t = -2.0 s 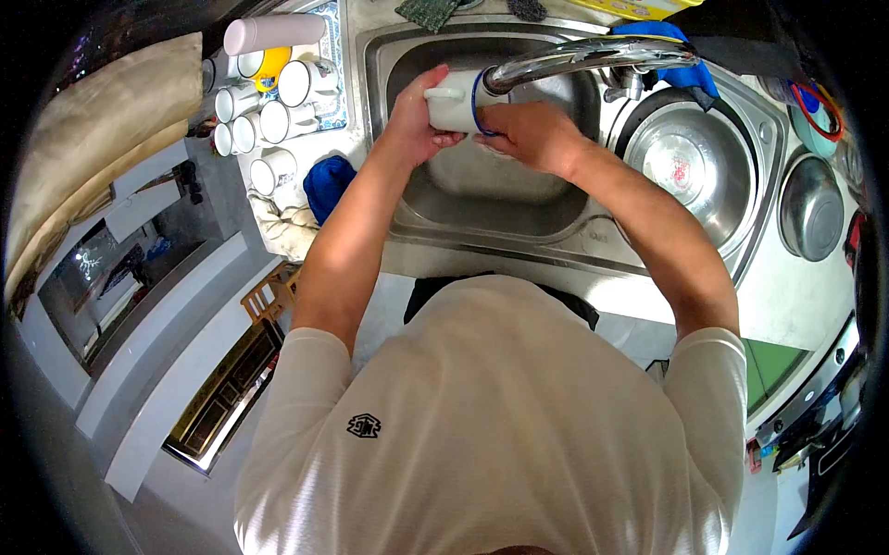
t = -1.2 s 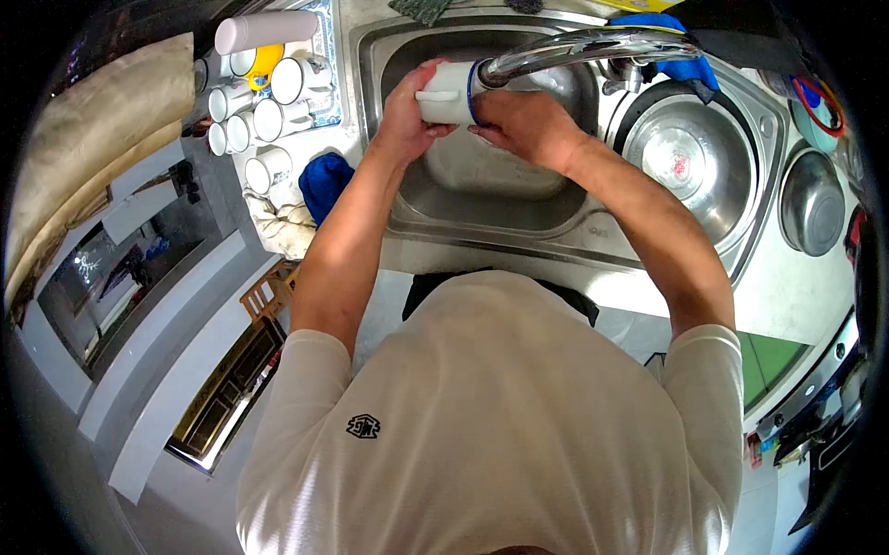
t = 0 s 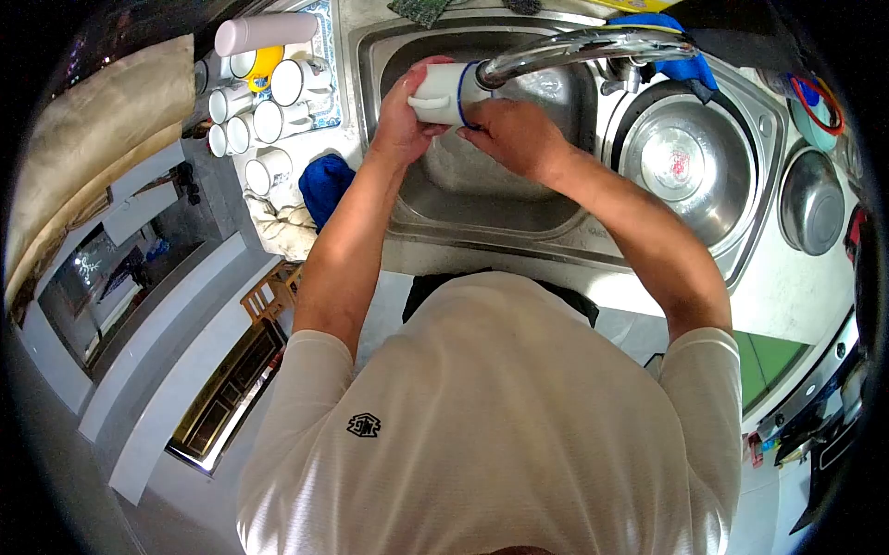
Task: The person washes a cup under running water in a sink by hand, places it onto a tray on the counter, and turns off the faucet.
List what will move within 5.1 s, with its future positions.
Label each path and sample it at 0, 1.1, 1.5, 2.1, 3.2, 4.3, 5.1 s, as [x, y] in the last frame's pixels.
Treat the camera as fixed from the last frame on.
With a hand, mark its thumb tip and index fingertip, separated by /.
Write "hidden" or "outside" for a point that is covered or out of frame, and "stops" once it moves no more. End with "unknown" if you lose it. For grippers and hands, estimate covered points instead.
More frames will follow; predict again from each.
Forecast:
white enamel mug with blue rim and yellow print: [447, 93] [460, 88] [465, 103] [461, 100] [461, 98] [453, 89] [458, 96]
left hand: [416, 66]/[446, 62] [438, 62]/[466, 56] [438, 68]/[471, 90] [440, 74]/[463, 86] [436, 75]/[465, 87] [469, 97]/[446, 70] [421, 70]/[437, 76]
right hand: [469, 134]/[469, 121] [455, 121]/[450, 115] [477, 140]/[482, 129] [467, 127]/[469, 125] [463, 120]/[470, 120] [473, 78]/[464, 86] [454, 107]/[464, 108]

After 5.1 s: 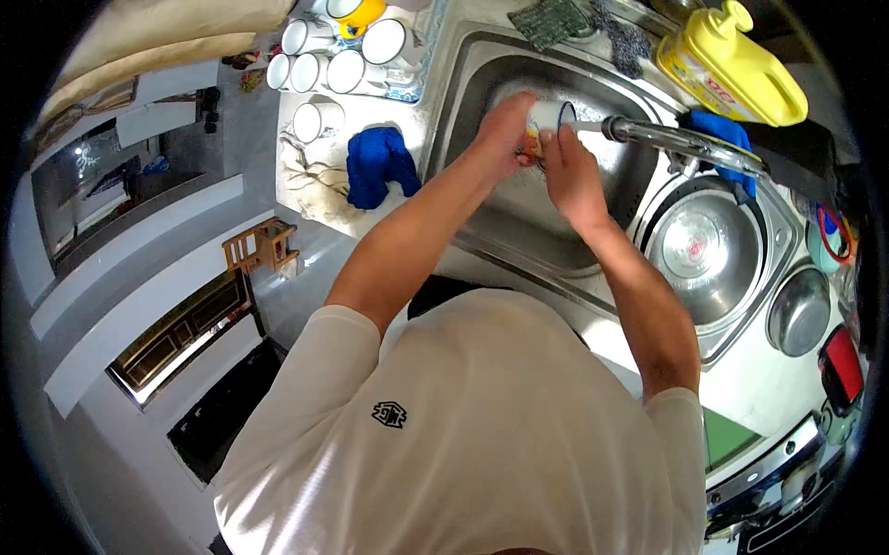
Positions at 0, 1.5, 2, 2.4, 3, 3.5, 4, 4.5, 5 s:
left hand: [527, 89]/[535, 100] [534, 102]/[550, 114] [532, 81]/[547, 94] [544, 100]/[553, 109] [538, 96]/[558, 123] [542, 95]/[548, 98] [547, 99]/[558, 115] [544, 100]/[556, 117] [539, 96]/[549, 102]
right hand: [546, 135]/[551, 138] [552, 153]/[561, 154] [546, 141]/[553, 138] [561, 116]/[553, 128] [559, 158]/[563, 149] [554, 128]/[559, 125] [558, 136]/[564, 134] [558, 158]/[568, 157] [551, 120]/[551, 110]

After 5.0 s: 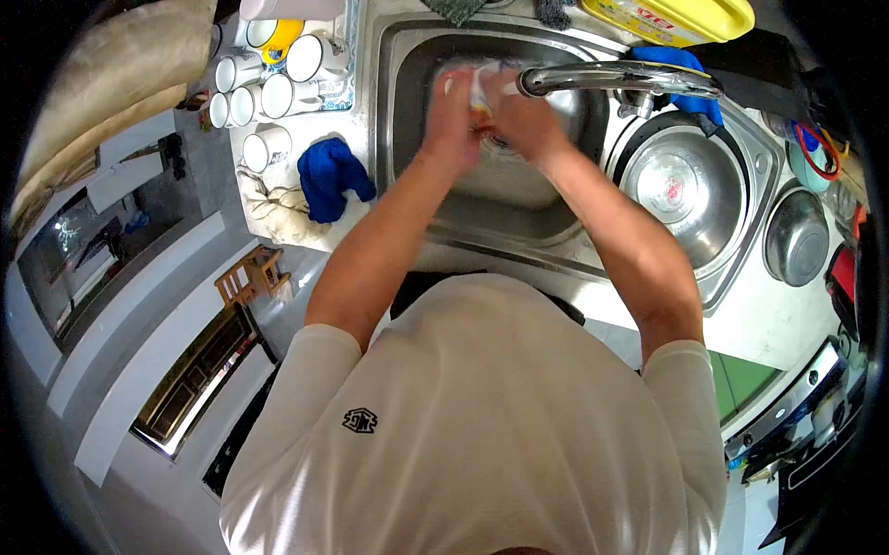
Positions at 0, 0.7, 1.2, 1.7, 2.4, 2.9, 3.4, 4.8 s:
white enamel mug with blue rim and yellow print: [486, 92] [486, 91] [485, 108] stops
left hand: [463, 71]/[477, 74] [459, 63]/[479, 69] [458, 65]/[486, 78] [477, 76]/[490, 94] [475, 77]/[491, 94] [456, 69]/[477, 73] [457, 70]/[479, 75] [464, 71]/[485, 97]
right hand: [478, 91]/[478, 81] [474, 96]/[474, 85] [465, 142]/[466, 120] [512, 151]/[517, 142] [520, 154]/[517, 139] [498, 146]/[492, 129] [496, 140]/[492, 128] [508, 138]/[489, 120]

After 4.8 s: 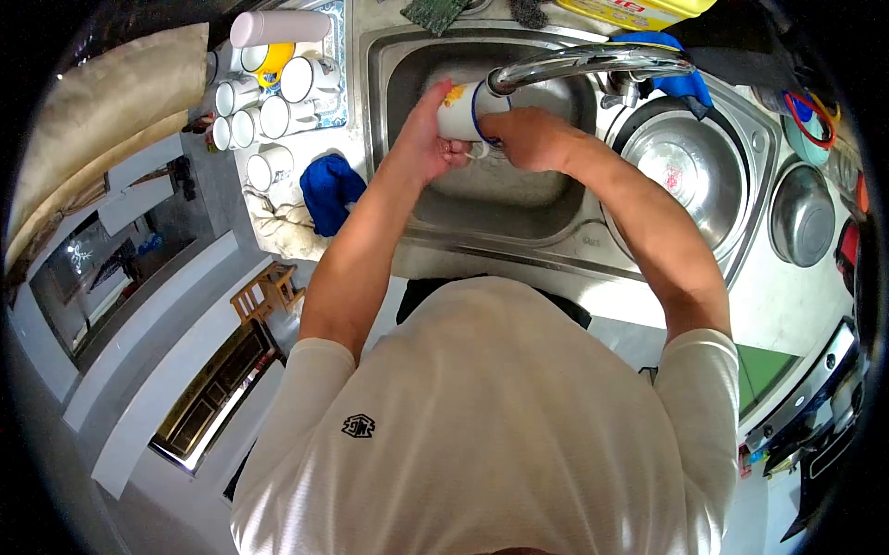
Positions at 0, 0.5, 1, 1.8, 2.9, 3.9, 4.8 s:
white enamel mug with blue rim and yellow print: [469, 111] [473, 113] [431, 100] [455, 110] [467, 107] [390, 128] [481, 106]
left hand: [446, 79]/[470, 102] [458, 83]/[469, 111] [430, 93]/[403, 80] [415, 92]/[450, 96] [483, 116]/[440, 75] [337, 128]/[386, 107] [450, 77]/[486, 83]
right hand: [497, 141]/[477, 125] [503, 144]/[486, 125] [475, 91]/[476, 101] [487, 95]/[493, 101] [527, 132]/[532, 132] [478, 96]/[473, 105] [494, 139]/[491, 115]

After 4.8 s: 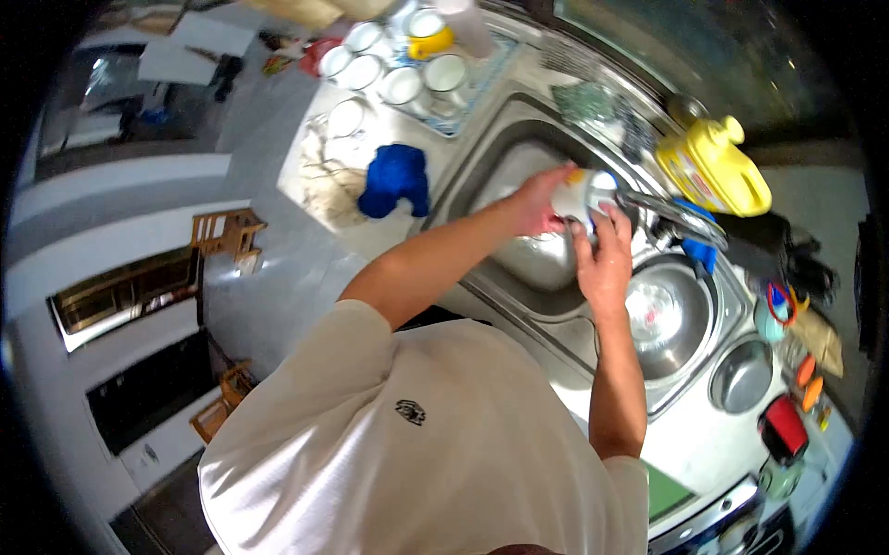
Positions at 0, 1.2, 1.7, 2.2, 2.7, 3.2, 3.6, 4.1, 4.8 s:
white enamel mug with blue rim and yellow print: [582, 197] [557, 207] [560, 196] [558, 202] [558, 204] [552, 206] [553, 200] stops
left hand: [568, 162]/[587, 182] [560, 195]/[571, 186] [564, 187]/[576, 173] [570, 184]/[570, 196] [564, 182]/[567, 189] [557, 177]/[558, 199] [558, 187]/[566, 178] [561, 177]/[568, 189] [563, 173]/[567, 181]
right hand: [585, 225]/[593, 209] [565, 237]/[561, 223] [542, 225]/[538, 224] [558, 230]/[563, 225] [561, 239]/[568, 230] [553, 234]/[566, 221] [545, 233]/[545, 238] [579, 226]/[578, 228] [546, 236]/[539, 217]

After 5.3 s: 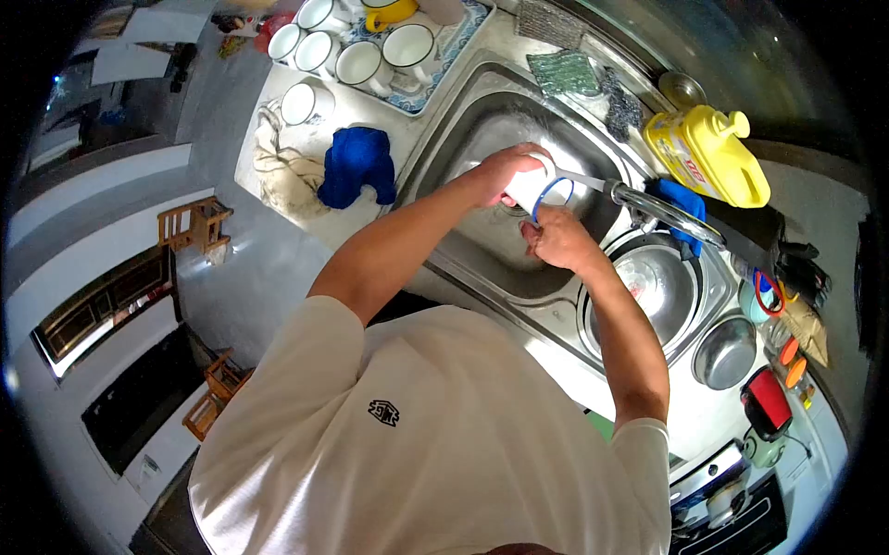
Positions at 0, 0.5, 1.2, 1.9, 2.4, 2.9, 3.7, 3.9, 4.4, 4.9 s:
white enamel mug with blue rim and yellow print: [539, 189] [533, 191] [535, 180] [535, 180] [538, 171] [541, 166] [540, 156] [537, 166] [534, 164] [544, 169]
left hand: [540, 163]/[551, 161] [538, 157]/[546, 170] [541, 147]/[542, 166] [536, 147]/[542, 165] [536, 148]/[542, 150] [532, 143]/[538, 137] [546, 142]/[528, 134] [527, 133]/[534, 148] [533, 138]/[529, 139] [534, 140]/[546, 149]
right hand: [530, 225]/[534, 223] [554, 217]/[545, 210] [537, 220]/[519, 191] [536, 216]/[532, 201] [521, 201]/[523, 201] [534, 186]/[531, 200] [558, 167]/[552, 168] [550, 189]/[554, 192] [557, 153]/[545, 157] [547, 179]/[547, 186]

